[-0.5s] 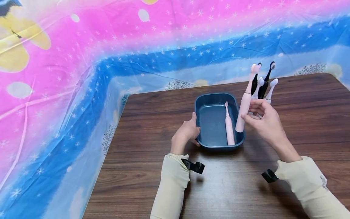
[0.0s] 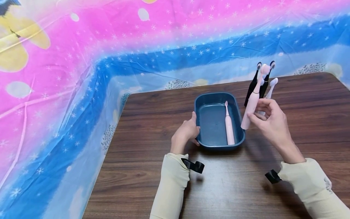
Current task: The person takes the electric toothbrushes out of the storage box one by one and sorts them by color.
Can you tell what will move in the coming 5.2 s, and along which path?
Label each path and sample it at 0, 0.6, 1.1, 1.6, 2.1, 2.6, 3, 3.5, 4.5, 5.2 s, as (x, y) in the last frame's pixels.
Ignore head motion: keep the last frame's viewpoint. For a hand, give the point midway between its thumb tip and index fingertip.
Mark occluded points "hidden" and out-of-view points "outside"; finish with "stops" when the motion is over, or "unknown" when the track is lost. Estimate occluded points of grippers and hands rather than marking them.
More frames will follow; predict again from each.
pink electric toothbrush: (253, 102) (258, 107) (257, 112) (255, 118) stops
right hand: (246, 108) (250, 112) (250, 117) (248, 121) (248, 123) (248, 124) (248, 124) (252, 125) (228, 127) (217, 128)

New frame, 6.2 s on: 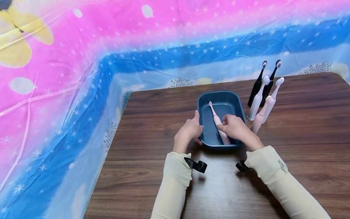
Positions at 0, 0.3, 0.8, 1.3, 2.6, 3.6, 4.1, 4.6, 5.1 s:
pink electric toothbrush: (218, 123) (212, 125) (208, 125) (207, 124) (214, 118) (229, 128) (246, 130) (266, 128) (279, 124)
right hand: (214, 122) (209, 124) (205, 125) (203, 125) (210, 119) (225, 132) (240, 135) (257, 134) (269, 129)

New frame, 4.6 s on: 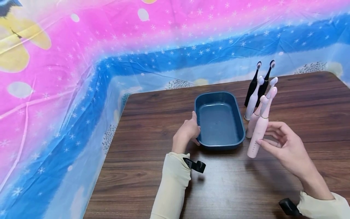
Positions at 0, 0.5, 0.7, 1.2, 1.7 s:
pink electric toothbrush: (261, 127) (274, 123) (277, 120) (273, 119) (270, 119)
right hand: (252, 133) (265, 128) (266, 125) (263, 122) (262, 121)

